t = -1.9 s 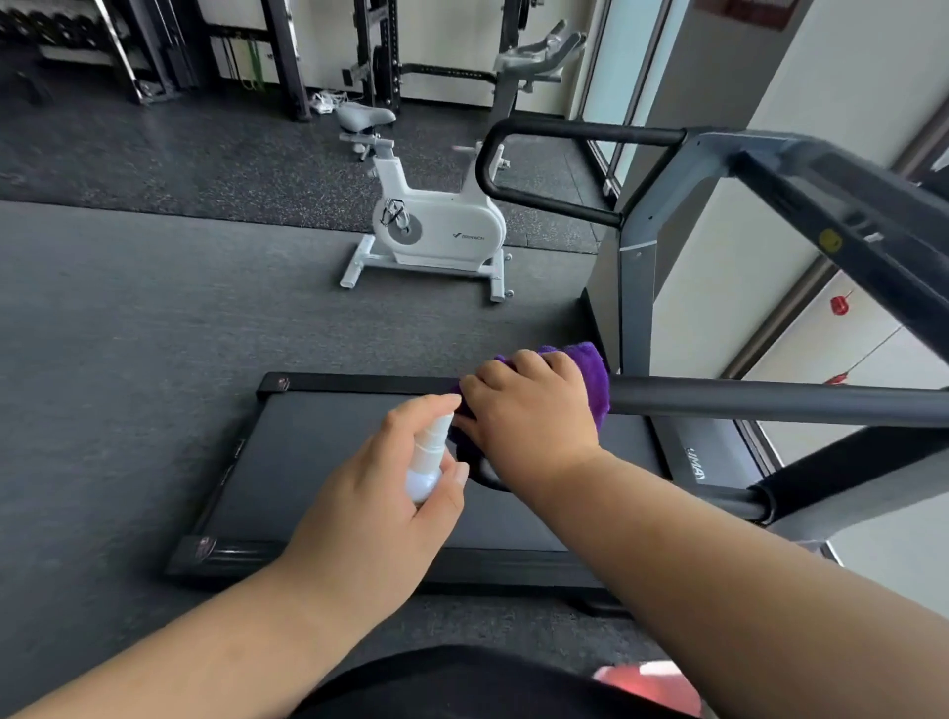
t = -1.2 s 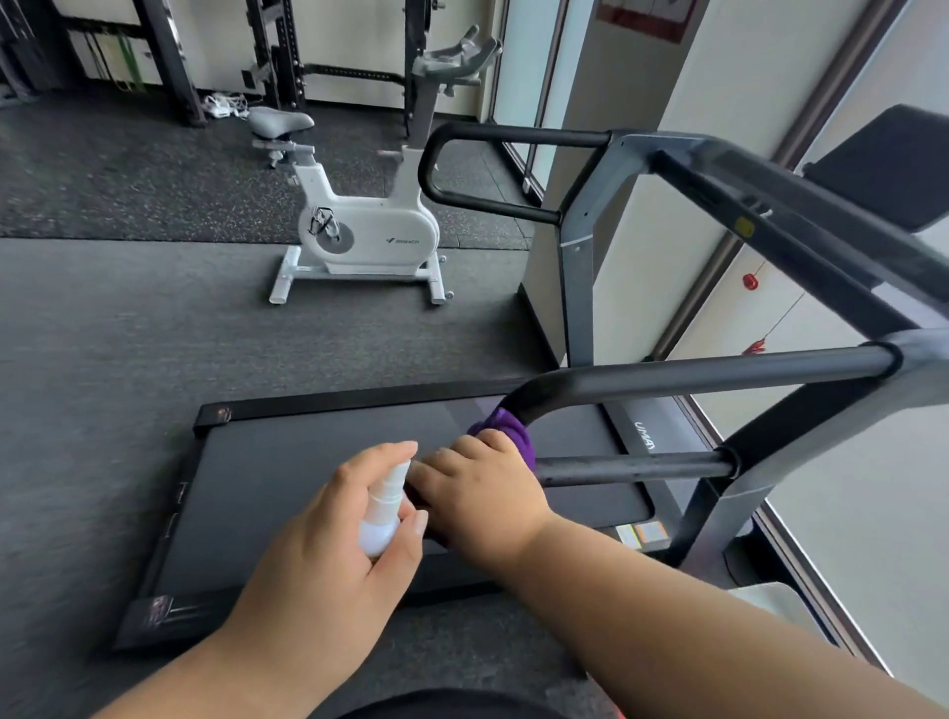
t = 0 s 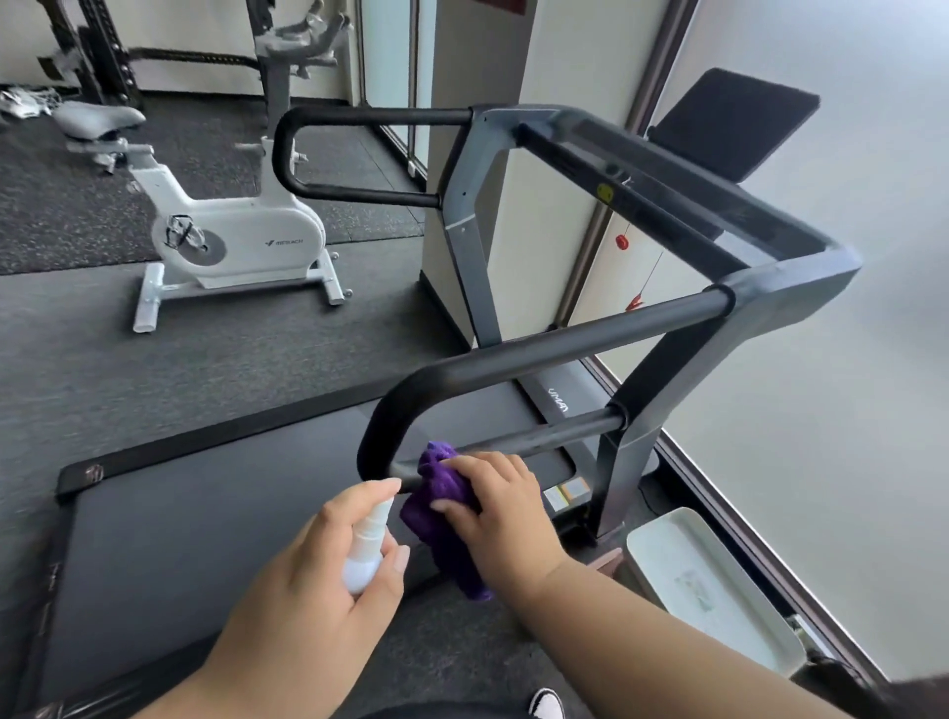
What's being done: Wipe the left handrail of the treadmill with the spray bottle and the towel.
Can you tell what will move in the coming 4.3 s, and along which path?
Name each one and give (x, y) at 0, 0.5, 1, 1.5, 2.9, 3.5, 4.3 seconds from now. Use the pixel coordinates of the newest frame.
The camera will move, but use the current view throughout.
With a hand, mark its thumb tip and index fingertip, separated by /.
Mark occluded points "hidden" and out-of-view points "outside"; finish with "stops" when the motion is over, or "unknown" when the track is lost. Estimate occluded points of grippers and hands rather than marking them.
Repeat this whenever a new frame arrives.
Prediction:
small white and blue spray bottle: (362, 557) (512, 472) (550, 456) (535, 462) (460, 534) (454, 528) (412, 539)
purple towel: (439, 511) (594, 463) (617, 390) (564, 425) (421, 447) (409, 456) (398, 471)
left hand: (410, 571)/(409, 492) (536, 482)/(542, 422) (561, 457)/(555, 412) (547, 466)/(541, 421) (482, 527)/(464, 475) (475, 520)/(458, 465) (441, 535)/(425, 475)
right hand: (431, 498)/(442, 462) (598, 418)/(590, 419) (621, 353)/(619, 366) (564, 432)/(560, 412) (437, 411)/(411, 426) (455, 500)/(399, 452) (359, 499)/(389, 464)

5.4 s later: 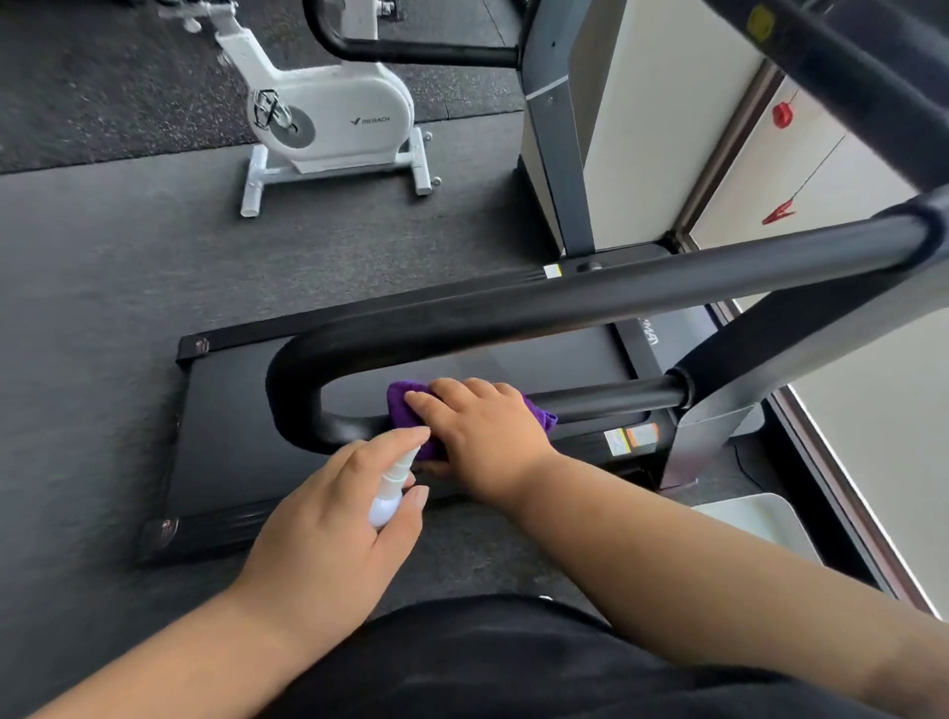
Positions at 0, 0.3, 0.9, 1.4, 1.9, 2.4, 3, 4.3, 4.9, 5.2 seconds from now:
small white and blue spray bottle: (385, 500) (454, 483) (492, 472) (453, 477) (281, 513) (273, 523) (463, 502) (396, 513) (377, 457) (411, 429)
purple towel: (421, 411) (564, 399) (530, 402) (576, 400) (413, 414) (346, 424) (567, 397) (496, 417) (516, 459) (499, 516)
left hand: (421, 501)/(421, 432) (494, 485)/(485, 416) (529, 474)/(526, 407) (487, 481)/(484, 407) (332, 525)/(333, 457) (327, 543)/(333, 464) (507, 526)/(510, 440) (442, 533)/(448, 459) (403, 457)/(394, 406) (422, 437)/(416, 396)
right hand: (413, 460)/(422, 393) (548, 418)/(564, 374) (508, 431)/(526, 386) (553, 412)/(567, 378) (393, 410)/(411, 380) (328, 460)/(347, 397) (561, 436)/(563, 368) (525, 465)/(490, 395) (499, 469)/(506, 415) (474, 532)/(484, 479)

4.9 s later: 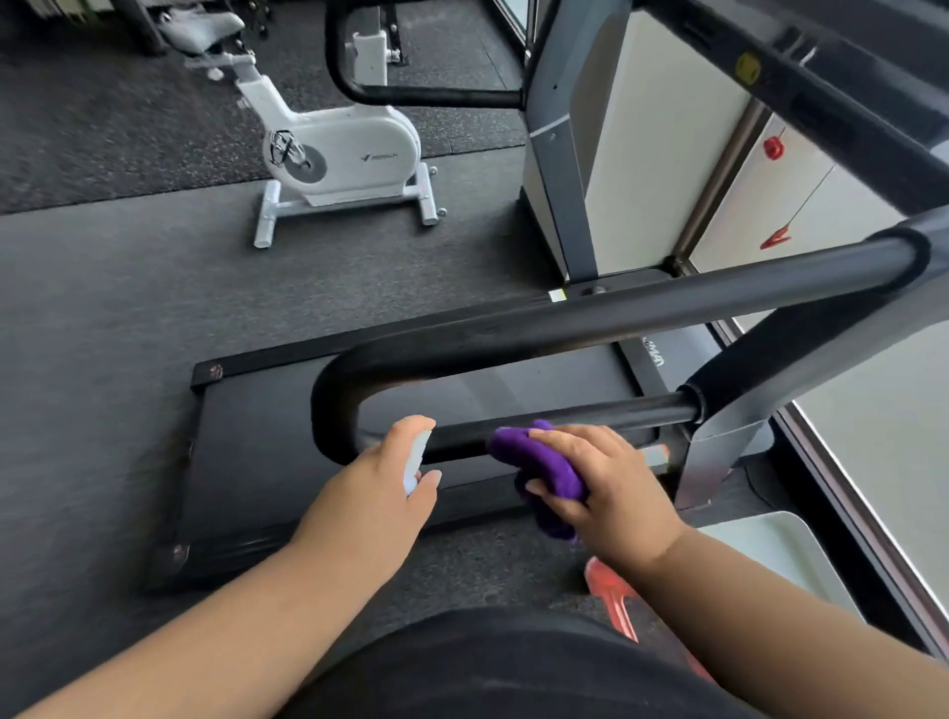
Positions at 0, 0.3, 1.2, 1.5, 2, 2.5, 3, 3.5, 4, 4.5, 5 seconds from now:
small white and blue spray bottle: (412, 468) (441, 443) (607, 402) (614, 400) (628, 396) (518, 514) (533, 505) (498, 529) (538, 508) (530, 524) (543, 517)
purple towel: (543, 470) (527, 525) (669, 522) (688, 520) (704, 491) (614, 410) (554, 427) (604, 418) (600, 422) (569, 424) (612, 418)
left hand: (436, 468)/(427, 420) (451, 450)/(446, 411) (608, 405)/(605, 380) (661, 395)/(659, 363) (642, 405)/(630, 362) (543, 509)/(520, 461) (555, 499)/(532, 453) (520, 520)/(502, 477) (556, 504)/(539, 458) (551, 518)/(532, 472) (561, 512)/(544, 464)
right hand: (527, 479)/(531, 429) (504, 541)/(511, 491) (664, 544)/(646, 496) (686, 540)/(665, 493) (695, 497)/(671, 455) (604, 430)/(604, 390) (563, 456)/(549, 388) (600, 447)/(599, 388) (602, 443)/(591, 382) (566, 453)/(560, 398) (607, 450)/(608, 398)

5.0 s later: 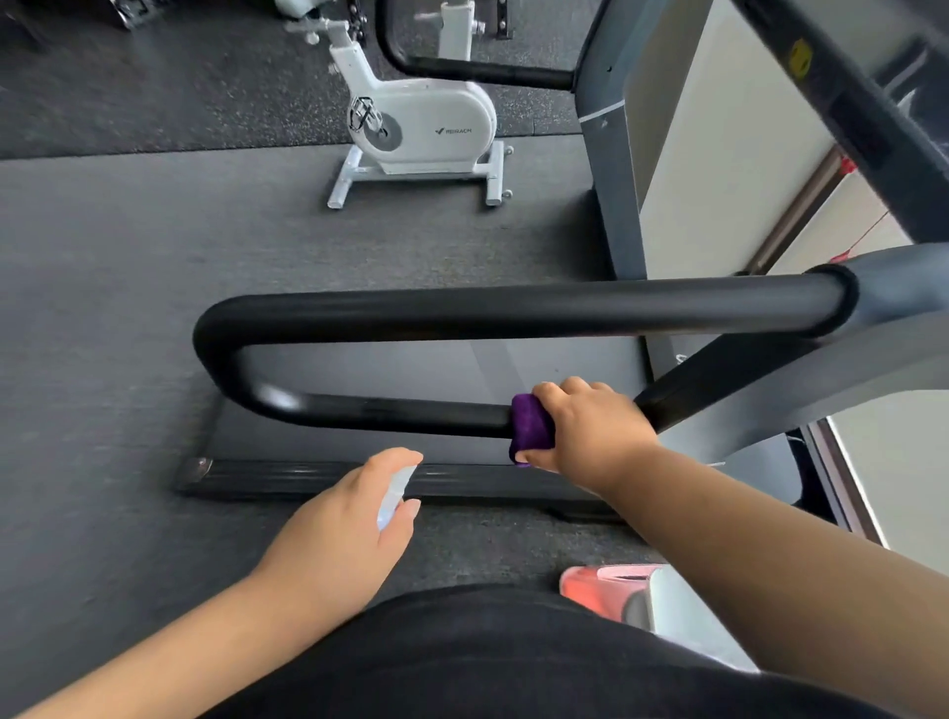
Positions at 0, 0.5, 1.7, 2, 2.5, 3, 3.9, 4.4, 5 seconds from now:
small white and blue spray bottle: (391, 500) (360, 509) (158, 487) (163, 482) (145, 485) (142, 483) (191, 484) (284, 480) (373, 481)
purple towel: (532, 424) (454, 419) (244, 395) (271, 390) (364, 412) (290, 400) (295, 399) (372, 411) (547, 425)
left hand: (412, 500)/(412, 450) (380, 503)/(381, 457) (181, 485)/(190, 442) (180, 482)/(198, 439) (167, 494)/(178, 450) (168, 489)/(169, 444) (208, 491)/(224, 444) (308, 490)/(317, 443) (391, 485)/(404, 440)
right hand: (514, 454)/(537, 403) (431, 449)/(456, 388) (234, 379)/(262, 336) (234, 413)/(260, 354) (344, 443)/(362, 371) (261, 431)/(285, 365) (258, 421)/(293, 378) (375, 441)/(377, 383) (548, 460)/(549, 398)

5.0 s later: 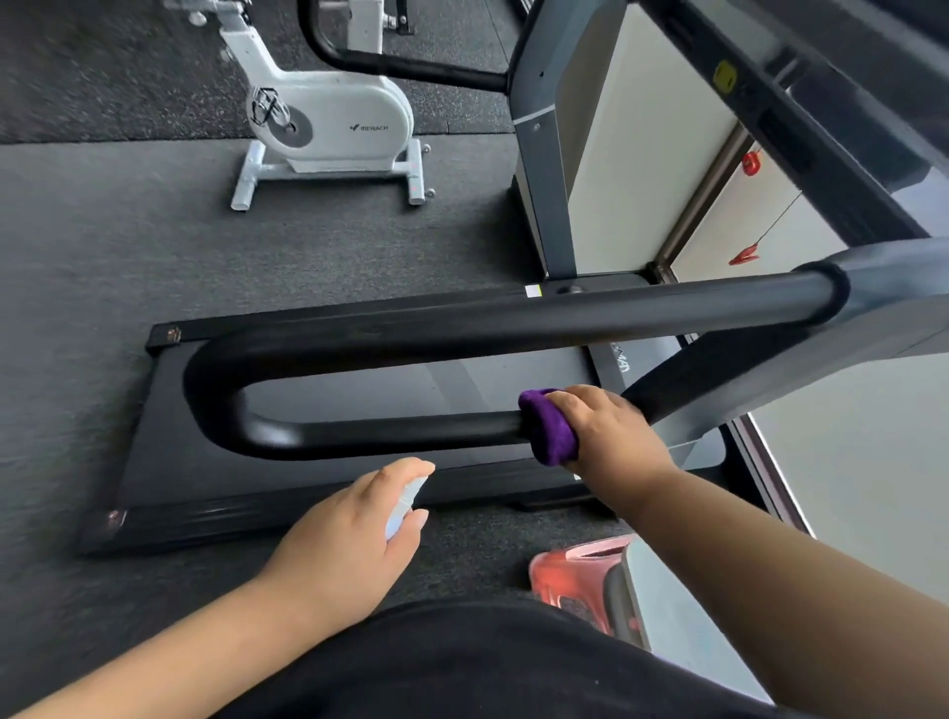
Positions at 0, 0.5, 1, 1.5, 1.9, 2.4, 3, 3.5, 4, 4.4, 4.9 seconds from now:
small white and blue spray bottle: (400, 510) (307, 536) (306, 552) (405, 537) (366, 524) (259, 539) (54, 602) (36, 609) (14, 683) (190, 683) outside
purple towel: (547, 426) (351, 437) (336, 439) (551, 421) (495, 453) (391, 323) (211, 372) (225, 393) (315, 469) (299, 647) outside
left hand: (422, 511)/(425, 462) (335, 540)/(340, 484) (339, 552)/(343, 490) (434, 542)/(437, 487) (393, 530)/(396, 475) (297, 545)/(301, 475) (92, 600)/(118, 516) (80, 610)/(85, 529) (61, 659)/(74, 562) (294, 647)/(230, 571) outside/(198, 695)
right hand: (553, 459)/(546, 399) (358, 480)/(347, 391) (331, 473)/(335, 399) (531, 430)/(543, 395) (484, 451)/(477, 414) (338, 348)/(401, 260) (205, 428)/(178, 334) (202, 425)/(170, 392) (303, 525)/(263, 493) (264, 563)/(203, 579) outside/(257, 623)

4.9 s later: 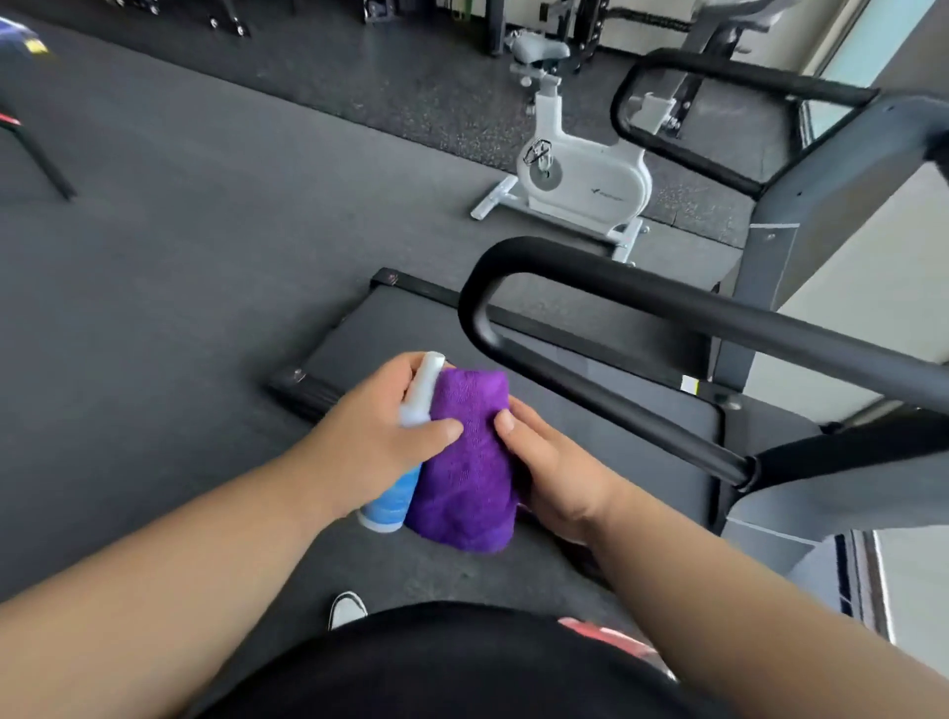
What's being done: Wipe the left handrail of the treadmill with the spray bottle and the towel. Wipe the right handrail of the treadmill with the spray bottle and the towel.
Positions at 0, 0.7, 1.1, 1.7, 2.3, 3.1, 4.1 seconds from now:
small white and blue spray bottle: (402, 449) (30, 378) outside (24, 142) (105, 63) (262, 4) outside
purple towel: (466, 460) (162, 372) (74, 292) (135, 159) (166, 92) (287, 37) (461, 10)
left hand: (460, 427)/(457, 379) (88, 334)/(54, 290) outside (63, 135)/(52, 99) (132, 64)/(121, 36) (278, 13)/outside (467, 6)/outside
right hand: (481, 411)/(460, 397) (158, 333)/(187, 329) (65, 239)/(105, 219) (135, 130)/(142, 119) (169, 71)/(184, 63) (294, 26)/(308, 20) (474, 2)/outside

